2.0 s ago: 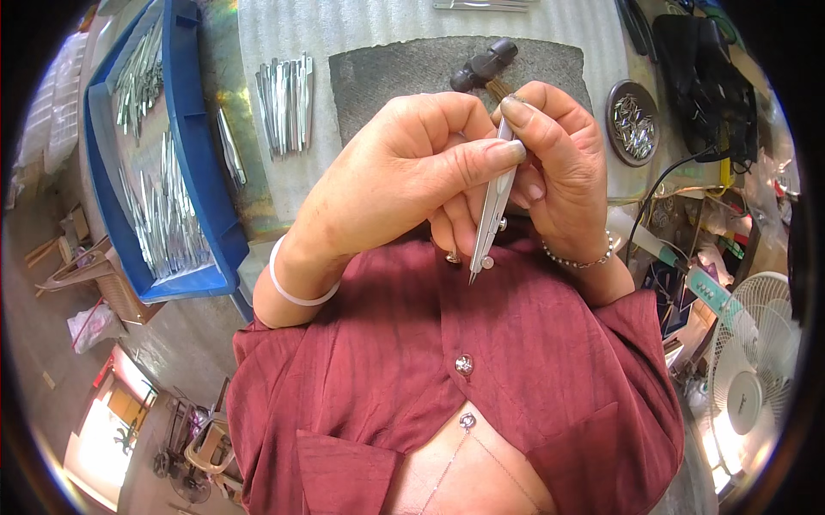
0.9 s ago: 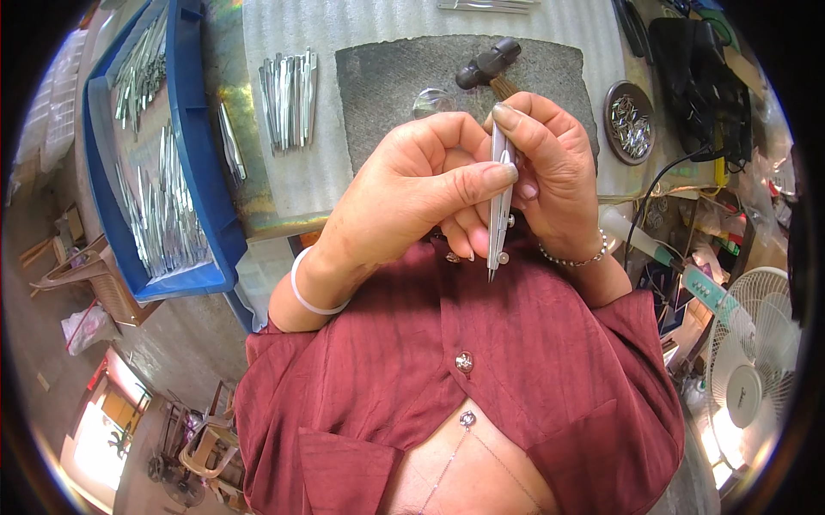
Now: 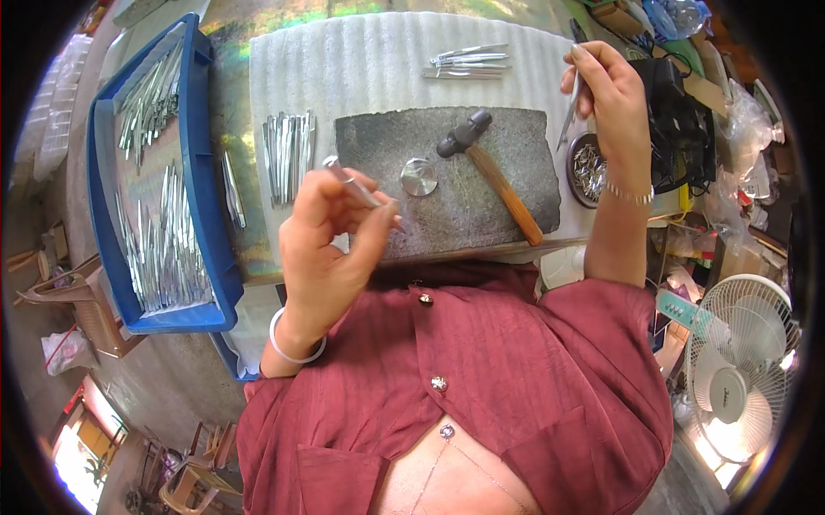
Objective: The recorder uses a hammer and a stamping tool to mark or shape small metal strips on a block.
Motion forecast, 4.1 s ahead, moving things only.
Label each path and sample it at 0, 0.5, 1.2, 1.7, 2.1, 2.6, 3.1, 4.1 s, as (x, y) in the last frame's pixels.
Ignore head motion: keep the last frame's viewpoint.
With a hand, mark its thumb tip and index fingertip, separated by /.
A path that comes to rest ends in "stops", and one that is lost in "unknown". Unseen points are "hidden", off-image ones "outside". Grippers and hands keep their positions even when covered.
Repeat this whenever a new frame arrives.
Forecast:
ball-peen hammer with wooden handle: (490, 170) (490, 170) (494, 159) (500, 168) (501, 170) (472, 192) (518, 225) (499, 176)
silver drafting compass: (571, 103) (562, 94) (552, 84) stops
tapered silver metal strip: (361, 191) (354, 209) (369, 164) (370, 164) (402, 197) (450, 202) (445, 191) (358, 146)
left hand: (391, 210)/(369, 188) (381, 214)/(379, 201) (406, 179)/(411, 167) (406, 174)/(409, 167) (407, 188)/(421, 174) (422, 196)/(443, 174) (434, 190)/(432, 183) (383, 164)/(405, 158)
right hand: (581, 48)/(567, 59) (542, 85)/(546, 72) (513, 201)/(516, 158) (516, 201)/(512, 163) (492, 214)/(491, 177) (481, 237)/(486, 169) (543, 273)/(544, 212) (523, 213)/(517, 167)

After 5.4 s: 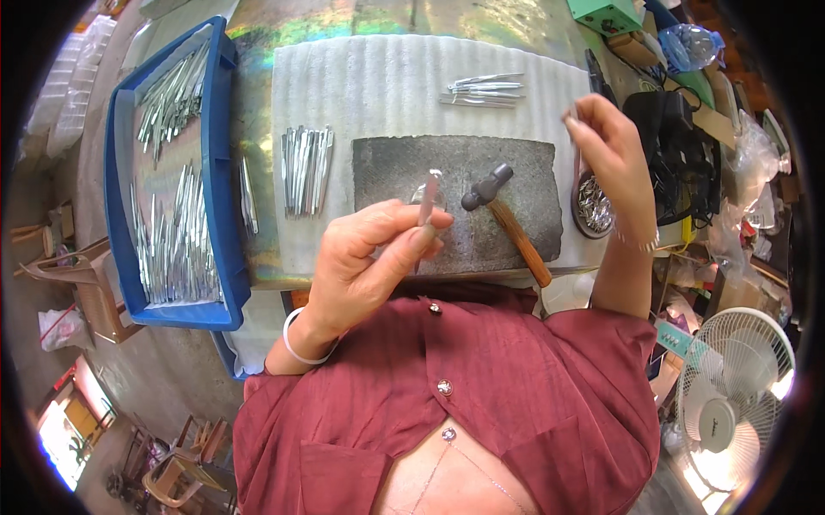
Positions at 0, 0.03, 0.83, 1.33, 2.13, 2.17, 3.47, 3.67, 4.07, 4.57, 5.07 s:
silver drafting compass: (575, 144) (569, 167) (472, 232) (456, 265) (477, 266) (478, 265) (575, 121) stops
tapered silver metal strip: (427, 210) (430, 211) (453, 239) (449, 264) (468, 267) (469, 266) (457, 249) (442, 260) (424, 283) (415, 264) (414, 244)
left hand: (426, 234)/(442, 215) (426, 232)/(441, 213) (445, 256)/(450, 242) (451, 254)/(447, 257) (483, 242)/(469, 251) (484, 242)/(470, 250) (436, 278)/(436, 262) (439, 296)/(431, 280) (433, 298)/(424, 285) (420, 279)/(430, 252) (422, 258)/(431, 224)
right hand: (572, 125)/(570, 121) (574, 141)/(568, 141) (460, 241)/(469, 222) (463, 208)/(474, 221) (487, 194)/(492, 211) (488, 194)/(493, 211) (457, 248)/(449, 239) (442, 245)/(437, 249) (431, 248)/(420, 255) (418, 227)/(395, 239) (417, 208)/(395, 213)

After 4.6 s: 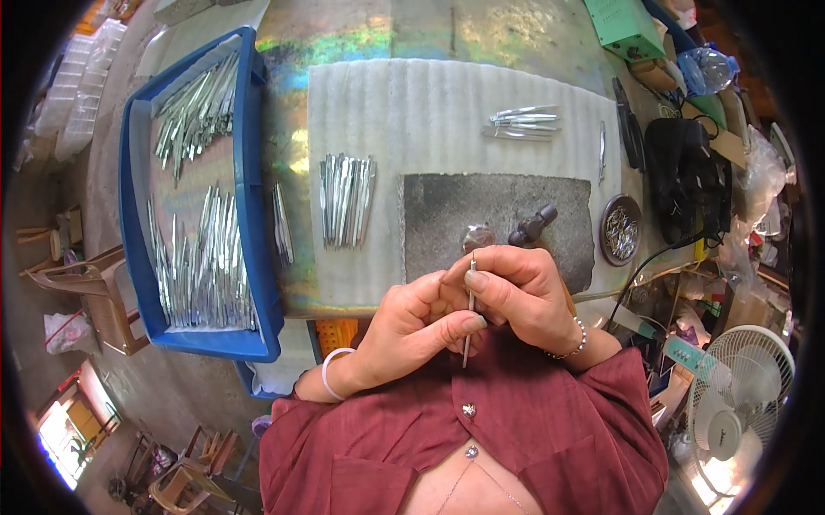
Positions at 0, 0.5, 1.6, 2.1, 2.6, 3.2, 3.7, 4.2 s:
ball-peen hammer with wooden handle: (536, 236) (536, 236) (536, 236) (536, 236) (545, 244) (641, 234) (626, 222) (635, 225)
tapered silver metal strip: (469, 306) (468, 287) (462, 295) (339, 237) hidden hidden hidden hidden
tapered silver metal strip: hidden hidden hidden hidden hidden (518, 99) (427, 207) (426, 251)
left hand: (473, 320)/(480, 292) (475, 300)/(480, 265) (455, 301)/(461, 284) (334, 220)/(335, 216) (410, 149)/(398, 135) (503, 103)/(487, 96) (404, 206)/(404, 201) (438, 256)/(441, 246)
right hand: (476, 274)/(451, 283) (474, 254)/(451, 258) (475, 257)/(463, 256) (513, 271)/(510, 236) (554, 269)/(560, 229) (630, 237)/(635, 223) (620, 229)/(627, 223) (628, 228)/(630, 228)

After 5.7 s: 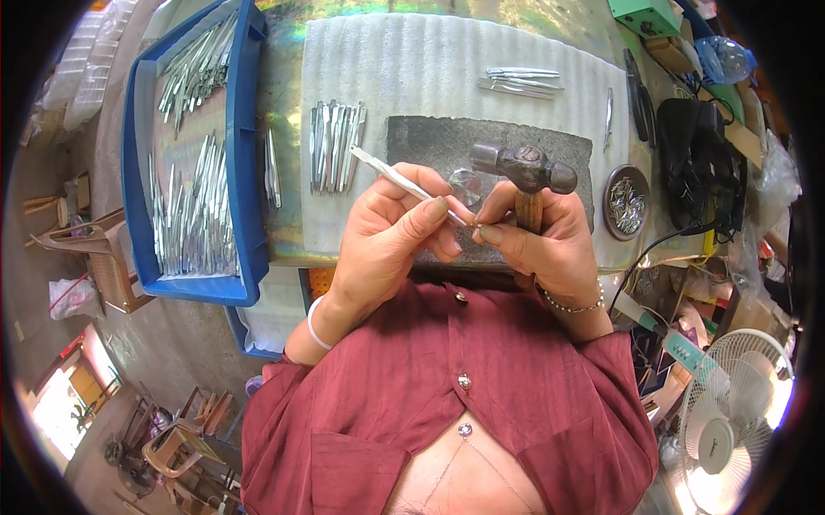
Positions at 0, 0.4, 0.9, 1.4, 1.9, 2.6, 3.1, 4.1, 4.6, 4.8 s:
ball-peen hammer with wooden handle: (527, 200) (522, 197) (520, 192) (485, 183) (517, 192) (576, 206) (497, 285) (540, 300) (687, 427) (525, 279)
tapered silver metal strip: (407, 185) (409, 185) (404, 196) (380, 174) (409, 190) (434, 216) (451, 214) (483, 210) (488, 211) (479, 214)
left hand: (432, 201)/(440, 186) (431, 205)/(438, 190) (429, 210)/(435, 205) (429, 192)/(430, 184) (452, 195)/(454, 191) (451, 199)/(463, 193) (462, 223)/(476, 204) (461, 208)/(469, 202) (463, 207)/(474, 199) (454, 210)/(470, 206)
right hand: (485, 234)/(490, 222) (478, 234)/(486, 209) (487, 221)/(486, 198) (471, 209)/(480, 169) (489, 216)/(501, 186) (540, 227)/(543, 176) (492, 258)/(494, 232) (573, 309)/(583, 261) (641, 381)/(659, 365) (575, 309)/(578, 248)

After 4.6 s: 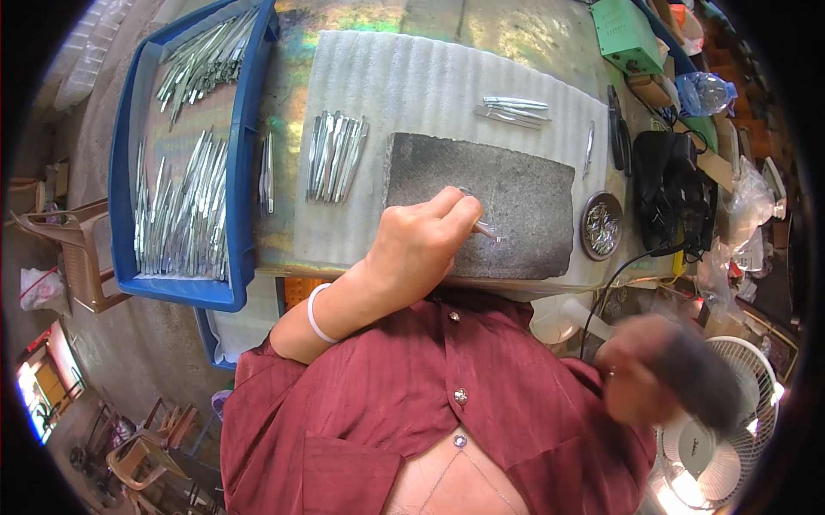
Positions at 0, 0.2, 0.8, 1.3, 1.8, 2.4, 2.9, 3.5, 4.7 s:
ball-peen hammer with wooden handle: (683, 373) (544, 271) (595, 225) (539, 202) (540, 211) stops
silver drafting compass: (589, 148) (589, 148) (589, 148) (589, 148) (585, 146) (541, 256) (490, 228) (463, 260) (496, 282)
tapered silver metal strip: (481, 228) (472, 231) (409, 181) (409, 172) (411, 186) (470, 218) (469, 235) (455, 265) (493, 277)
left hand: (457, 224)/(469, 216) (447, 226)/(464, 223) (465, 217)/(461, 213) (424, 179)/(444, 191) (427, 219)/(438, 203) (466, 237)/(480, 209) (461, 248)/(466, 236) (464, 252)/(457, 253) (518, 238)/(502, 256)
right hand: (627, 369)/(643, 352) (562, 313)/(567, 258) (587, 262)/(600, 217) (547, 230)/(552, 191) (586, 139)/(595, 124) (541, 237)/(532, 234) (483, 236)/(488, 222) (475, 220)/(484, 231) (526, 205)/(527, 230)

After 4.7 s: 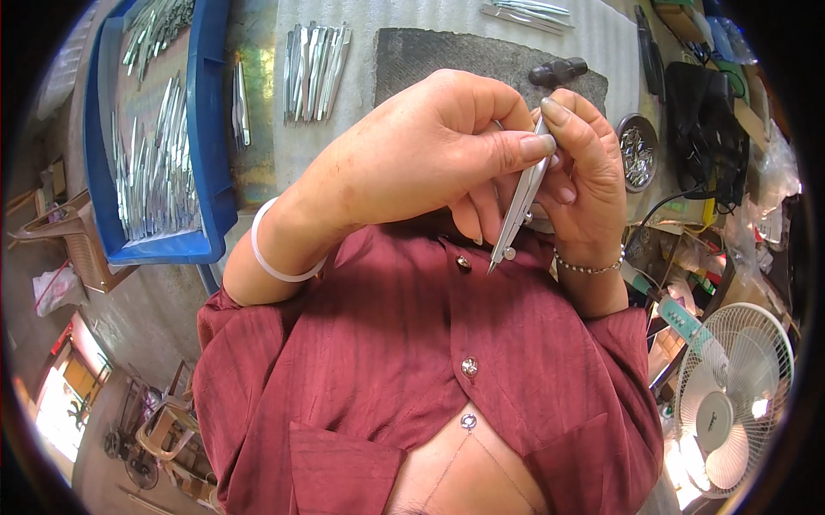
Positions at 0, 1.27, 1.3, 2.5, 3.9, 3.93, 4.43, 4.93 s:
ball-peen hammer with wooden handle: (558, 77) (558, 77) (558, 77) (558, 77) (558, 77) (558, 77) (558, 77) (572, 111)
silver drafting compass: (525, 200) (633, 85) (628, 80) (615, 65) stops
tapered silver metal strip: (518, 196) (457, 126) (451, 121) (472, 187) (459, 187) (459, 188) (348, 149) (312, 50)
left hand: (553, 140)/(529, 167) (491, 133)/(479, 119) (477, 126)/(468, 109) (471, 206)/(456, 192) (459, 186)/(457, 185) (458, 185)/(456, 184) (296, 145)/(315, 129) (322, 41)/(309, 30)
right hand: (559, 102)/(562, 135) (641, 48)/(635, 61) (628, 40)/(625, 53) (477, 144)/(482, 152) (460, 133)/(471, 146) (459, 132)/(471, 145) (438, 171)/(429, 142) (567, 145)/(584, 101)

